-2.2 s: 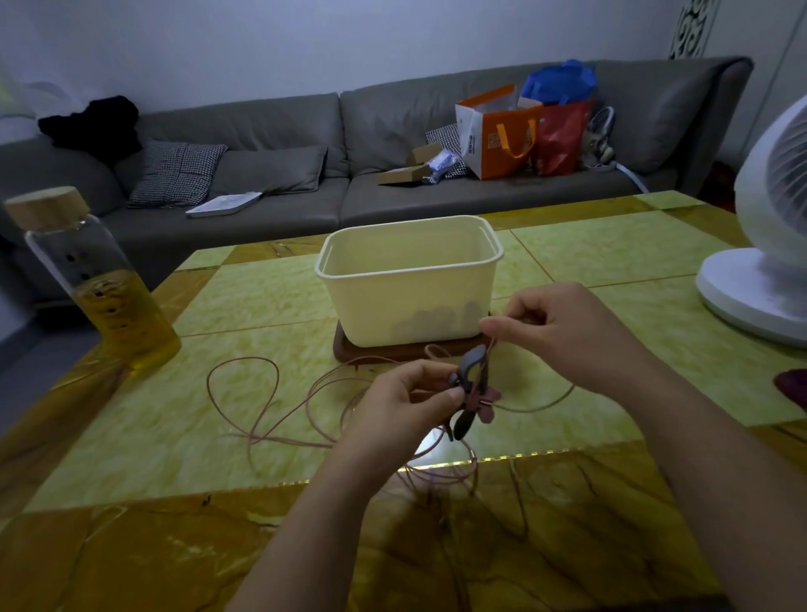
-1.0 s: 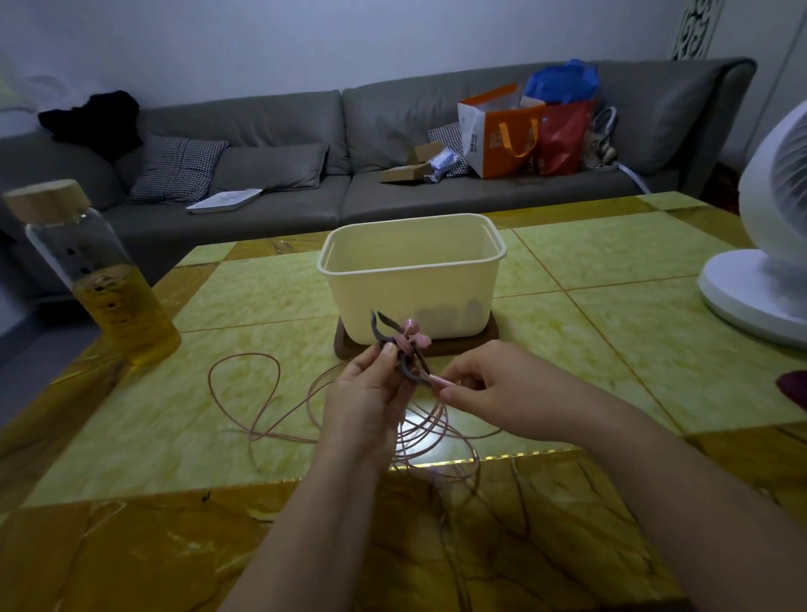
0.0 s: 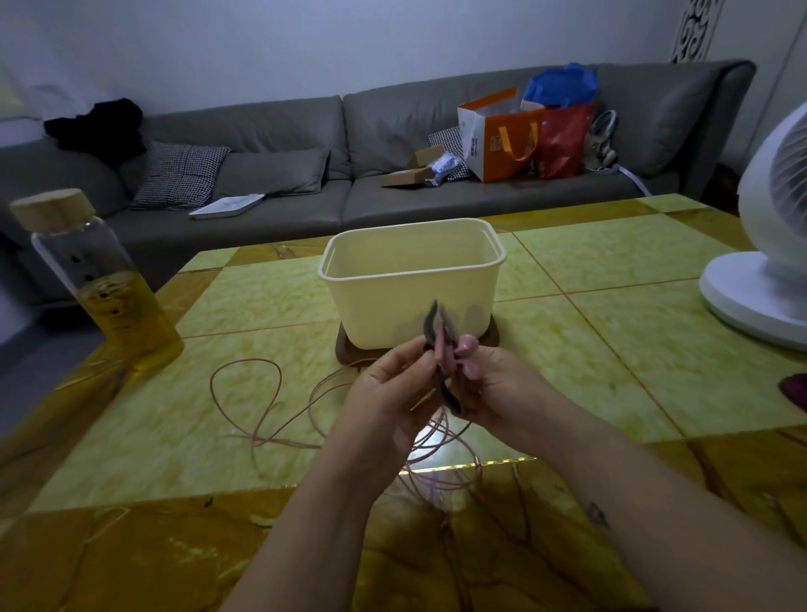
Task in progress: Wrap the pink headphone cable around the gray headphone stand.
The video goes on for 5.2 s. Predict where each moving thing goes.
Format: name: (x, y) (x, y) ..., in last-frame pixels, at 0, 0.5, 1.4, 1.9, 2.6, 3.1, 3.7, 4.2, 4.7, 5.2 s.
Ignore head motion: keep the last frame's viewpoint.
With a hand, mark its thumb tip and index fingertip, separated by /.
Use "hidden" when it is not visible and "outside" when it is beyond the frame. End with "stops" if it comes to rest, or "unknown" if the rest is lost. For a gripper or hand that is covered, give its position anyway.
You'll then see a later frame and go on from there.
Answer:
gray headphone stand (cable winder): (441, 356) (376, 345) (421, 348) (380, 352) (463, 382) (396, 349) (391, 354) (456, 384) (452, 382) (366, 340)
pink headphone cable: (410, 429) (406, 427) (413, 427) (404, 427) (417, 435) (413, 434) (407, 436) (421, 446) (422, 452) (399, 452)
left hand: (437, 365)/(451, 339) (379, 339)/(392, 323) (418, 351)/(436, 329) (384, 346)/(397, 332) (456, 378)/(470, 367) (393, 340)/(422, 329) (386, 348)/(397, 340) (445, 381)/(453, 372) (448, 382)/(468, 370) (366, 334)/(383, 316)
right hand: (439, 346)/(435, 366) (418, 383)/(404, 388) (432, 355)/(439, 386) (413, 390)/(419, 413) (471, 323)/(481, 345) (415, 367)/(419, 400) (404, 395)/(403, 402) (482, 360)/(485, 364) (468, 356)/(457, 363) (407, 391)/(387, 393)

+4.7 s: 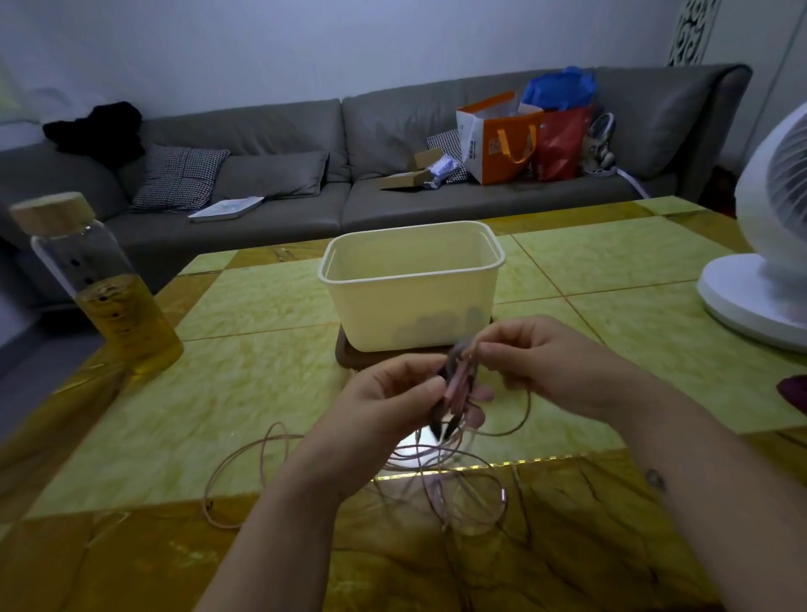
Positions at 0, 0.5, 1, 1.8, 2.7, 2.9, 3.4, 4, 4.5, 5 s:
gray headphone stand (cable winder): (453, 385) (366, 343) (446, 368) (449, 378) (408, 353) (446, 377) (458, 388) (359, 345) (418, 356) (448, 385)
pink headphone cable: (422, 454) (399, 455) (424, 453) (424, 454) (414, 456) (428, 456) (455, 464) (426, 459) (458, 444) (497, 436)
left hand: (449, 385)/(468, 372) (367, 337)/(383, 318) (434, 372)/(443, 359) (437, 379)/(453, 367) (400, 353)/(406, 344) (437, 377)/(441, 368) (455, 384)/(469, 377) (361, 338)/(369, 319) (409, 356)/(409, 345) (437, 384)/(452, 376)
right hand: (468, 359)/(458, 366) (408, 394)/(388, 395) (488, 325)/(484, 334) (468, 323)/(465, 336) (423, 374)/(419, 388) (463, 368)/(472, 371) (468, 340)/(470, 341) (403, 393)/(392, 395) (441, 357)/(435, 366) (467, 354)/(494, 350)

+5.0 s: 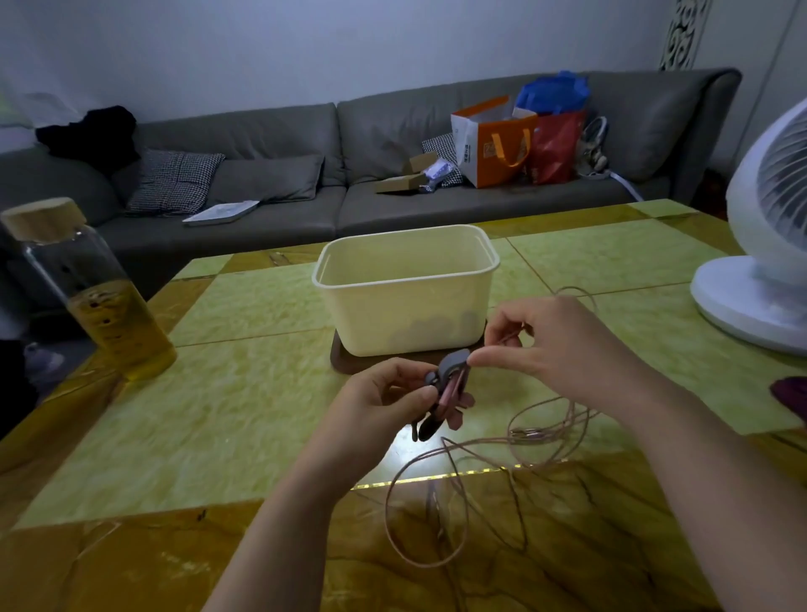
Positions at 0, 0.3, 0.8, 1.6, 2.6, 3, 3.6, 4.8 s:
gray headphone stand (cable winder): (443, 390) (431, 372) (349, 332) (247, 344) (311, 339) (323, 347) (326, 344) (445, 396)
pink headphone cable: (492, 442) (479, 449) (471, 452) (471, 454) (436, 495) (441, 508) (444, 508) (497, 458)
left hand: (431, 389)/(446, 382) (422, 375)/(444, 357) (343, 330)/(367, 305) (237, 336)/(254, 317) (299, 326)/(315, 314) (319, 333)/(338, 318) (320, 329)/(342, 315) (438, 394)/(435, 387)
right hand: (461, 359)/(488, 354) (443, 349)/(444, 374) (438, 380)/(424, 384) (522, 349)/(507, 346) (335, 428)/(325, 394) (379, 400)/(405, 428) (373, 390)/(356, 384) (463, 355)/(480, 355)

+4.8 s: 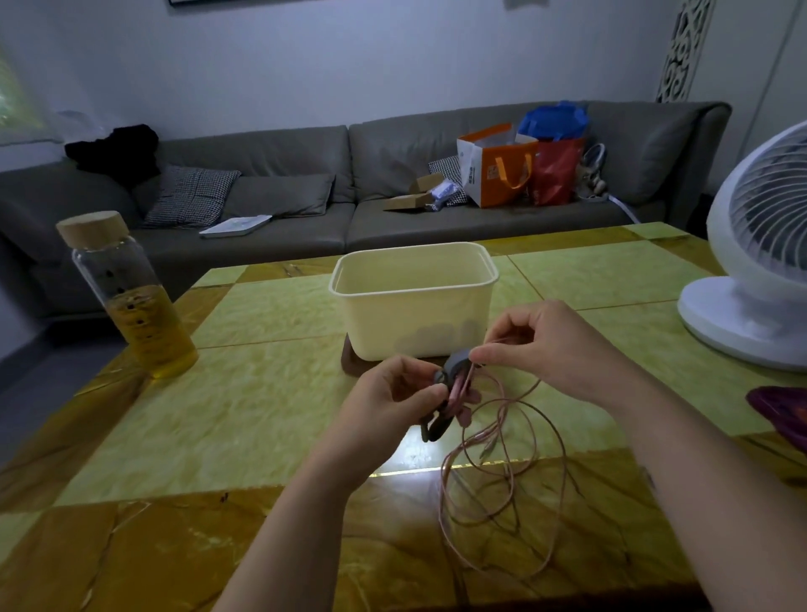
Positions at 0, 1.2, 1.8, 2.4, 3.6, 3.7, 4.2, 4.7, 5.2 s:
gray headphone stand (cable winder): (448, 390) (384, 352) (429, 372) (432, 374) (435, 377) (437, 379) (431, 383) (443, 372) (380, 360)
pink headphone cable: (492, 442) (459, 450) (493, 410) (485, 414) (494, 418) (495, 418) (485, 418) (469, 431) (430, 425)
left hand: (441, 388)/(439, 382) (382, 348)/(398, 333) (424, 374)/(421, 364) (426, 370)/(429, 359) (427, 380)/(426, 370) (427, 381)/(428, 374) (428, 378)/(427, 373) (429, 373)/(439, 358) (375, 356)/(388, 342)
right hand: (464, 353)/(479, 353) (408, 379)/(391, 379) (460, 353)/(461, 355) (436, 358)/(431, 366) (470, 314)/(456, 327) (472, 313)/(458, 327) (471, 309)/(458, 321) (435, 366)/(430, 371) (410, 395)/(403, 407)

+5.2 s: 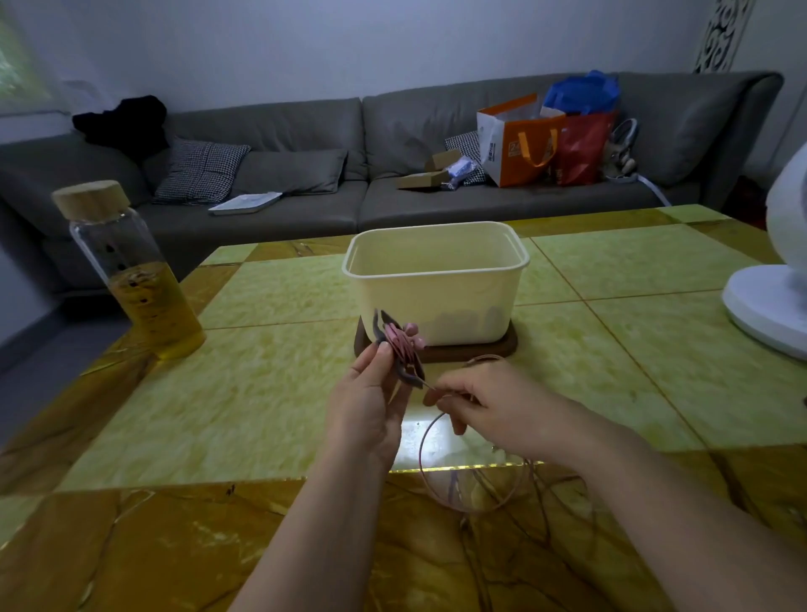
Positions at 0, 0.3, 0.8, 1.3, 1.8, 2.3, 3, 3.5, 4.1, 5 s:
gray headphone stand (cable winder): (398, 350) (444, 352) (483, 390) (490, 385) (401, 337) (441, 355) (486, 367) (402, 347) (500, 379) (395, 336)
pink headphone cable: (454, 423) (498, 415) (522, 419) (512, 416) (465, 421) (498, 413) (500, 424) (461, 448) (518, 430) (488, 412)
left hand: (392, 345)/(407, 330) (440, 352)/(437, 345) (472, 389)/(475, 377) (478, 385)/(483, 374) (398, 336)/(409, 319) (435, 356)/(430, 347) (479, 367)/(480, 349) (399, 344)/(410, 328) (496, 377)/(491, 366) (394, 339)/(405, 317)
right hand: (432, 390)/(423, 402) (460, 356)/(449, 374) (534, 310)/(517, 306) (525, 306)/(512, 296) (426, 369)/(419, 385) (455, 357)/(456, 368) (460, 352)/(457, 366) (425, 380)/(415, 385) (517, 317)/(513, 334) (461, 366)/(448, 373)

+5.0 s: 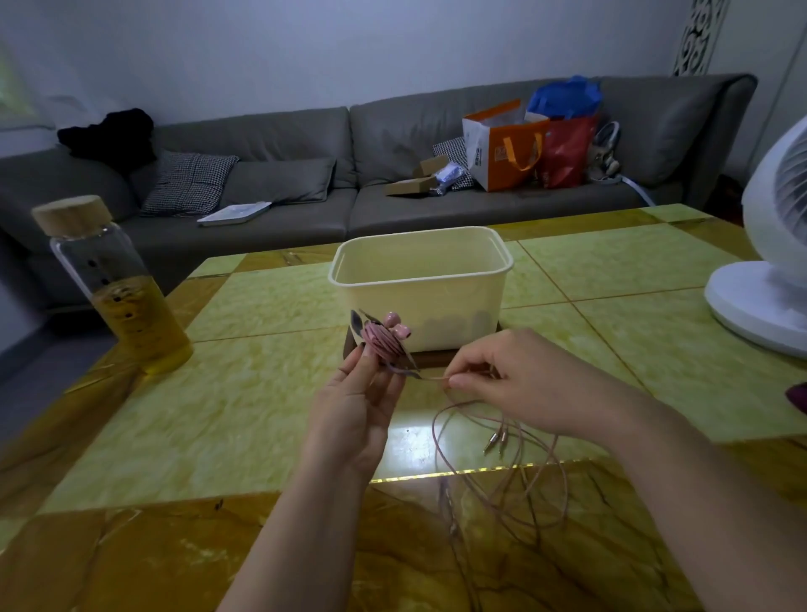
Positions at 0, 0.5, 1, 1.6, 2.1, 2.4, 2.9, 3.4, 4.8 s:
gray headphone stand (cable winder): (380, 343) (450, 373) (469, 386) (390, 344) (401, 359) (454, 370) (464, 339) (472, 360) (444, 347)
pink headphone cable: (473, 416) (498, 410) (502, 418) (386, 345) (410, 357) (463, 372) (472, 344) (478, 364) (454, 354)
left hand: (379, 346)/(390, 324) (438, 374)/(434, 362) (459, 389)/(462, 381) (392, 340)/(411, 329) (395, 353)/(404, 344) (444, 365)/(450, 354) (435, 356)/(439, 335) (458, 395)/(468, 373) (438, 374)/(434, 361)
right hand: (445, 371)/(433, 378) (476, 322)/(485, 340) (479, 311)/(484, 340) (411, 368)/(414, 400) (417, 373)/(426, 398) (476, 313)/(476, 326) (498, 296)/(492, 307) (495, 303)/(487, 320) (448, 365)/(446, 372)

